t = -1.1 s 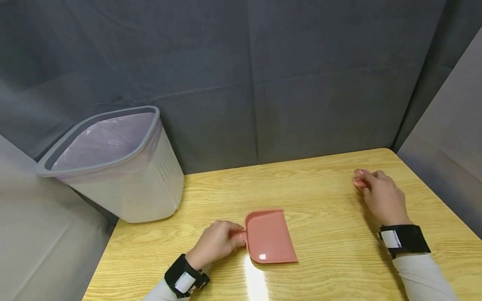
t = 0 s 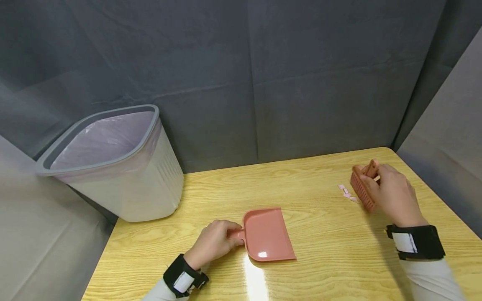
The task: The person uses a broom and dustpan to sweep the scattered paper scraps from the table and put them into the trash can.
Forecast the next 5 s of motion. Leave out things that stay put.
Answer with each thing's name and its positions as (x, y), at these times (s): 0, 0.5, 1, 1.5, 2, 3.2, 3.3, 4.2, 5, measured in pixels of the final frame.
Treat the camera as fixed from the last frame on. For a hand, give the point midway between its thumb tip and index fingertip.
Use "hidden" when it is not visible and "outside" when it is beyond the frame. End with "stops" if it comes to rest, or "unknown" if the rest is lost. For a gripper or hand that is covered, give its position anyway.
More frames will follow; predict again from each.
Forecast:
small pink hand broom: (364, 186) (364, 177) (345, 179) (332, 200) (339, 200) (318, 212) (316, 213) (303, 206) (329, 194)
pale pink paper scrap: (341, 186) (341, 186) (341, 186) (341, 186) (341, 186) (304, 209) (302, 210) hidden (306, 224)
pale pink paper scrap: (353, 199) (353, 199) (353, 199) (353, 199) (353, 199) (321, 229) (318, 231) stops
right hand: (366, 180) (360, 178) (342, 180) (322, 195) (329, 189) (309, 206) (309, 204) (305, 211) (326, 200)

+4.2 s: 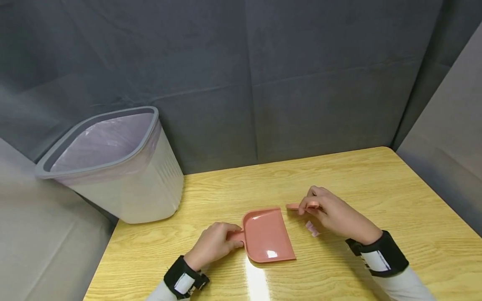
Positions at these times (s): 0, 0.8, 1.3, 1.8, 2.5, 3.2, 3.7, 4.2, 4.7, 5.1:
small pink hand broom: (303, 207) (329, 194) (309, 219) (296, 226) (300, 225) (307, 214) (305, 221) (295, 227) (291, 226) (304, 221)
pale pink paper scrap: hidden (306, 224) (296, 227) (285, 230) (284, 230) (284, 230) (284, 230) (288, 231) (276, 234) (276, 234)
pale pink paper scrap: (310, 225) (310, 225) (310, 225) (310, 225) (310, 225) (310, 225) (310, 225) (293, 237) hidden hidden
pale pink paper scrap: (329, 209) (329, 209) (329, 209) (329, 209) (329, 209) (329, 209) (258, 247) stops
pale pink paper scrap: (315, 232) (315, 232) (315, 232) (315, 232) (315, 232) (315, 232) (272, 256) stops
right hand: (305, 211) (326, 200) (297, 213) (291, 217) (292, 216) (299, 203) (296, 211) (287, 218) (286, 206) (293, 210)

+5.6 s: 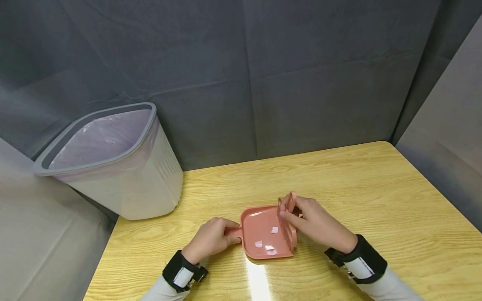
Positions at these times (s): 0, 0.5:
pink dustpan: (263, 232) (258, 221)
small pink hand broom: (288, 222) (306, 205)
pale pink paper scrap: (275, 230) (269, 217)
pale pink paper scrap: (258, 244) (254, 233)
pale pink paper scrap: (272, 253) (268, 239)
left hand: (245, 234) (239, 225)
right hand: (280, 210) (301, 192)

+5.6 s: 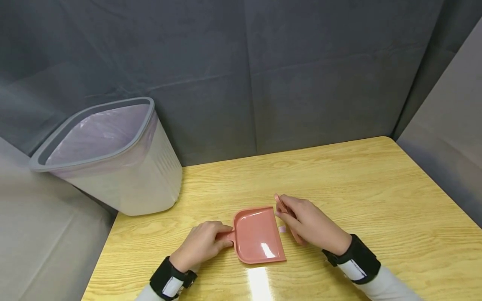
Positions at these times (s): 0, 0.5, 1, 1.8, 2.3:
pink dustpan: (256, 236) (256, 236) (256, 236) (257, 235) (248, 227)
small pink hand broom: (288, 220) (291, 214) (283, 225) (285, 225) (300, 204)
pale pink paper scrap: (282, 230) (282, 230) (277, 234) (273, 237) (260, 231)
left hand: (237, 236) (237, 236) (237, 237) (238, 236) (229, 229)
right hand: (277, 213) (282, 201) (276, 217) (275, 216) (294, 198)

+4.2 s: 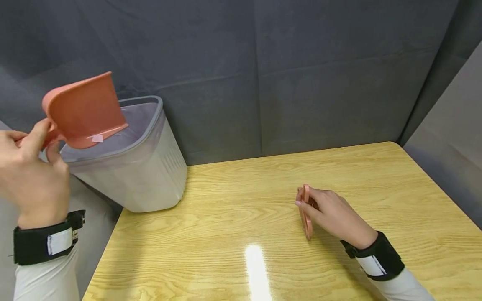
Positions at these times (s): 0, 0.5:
left hand: (55, 125) (65, 123)

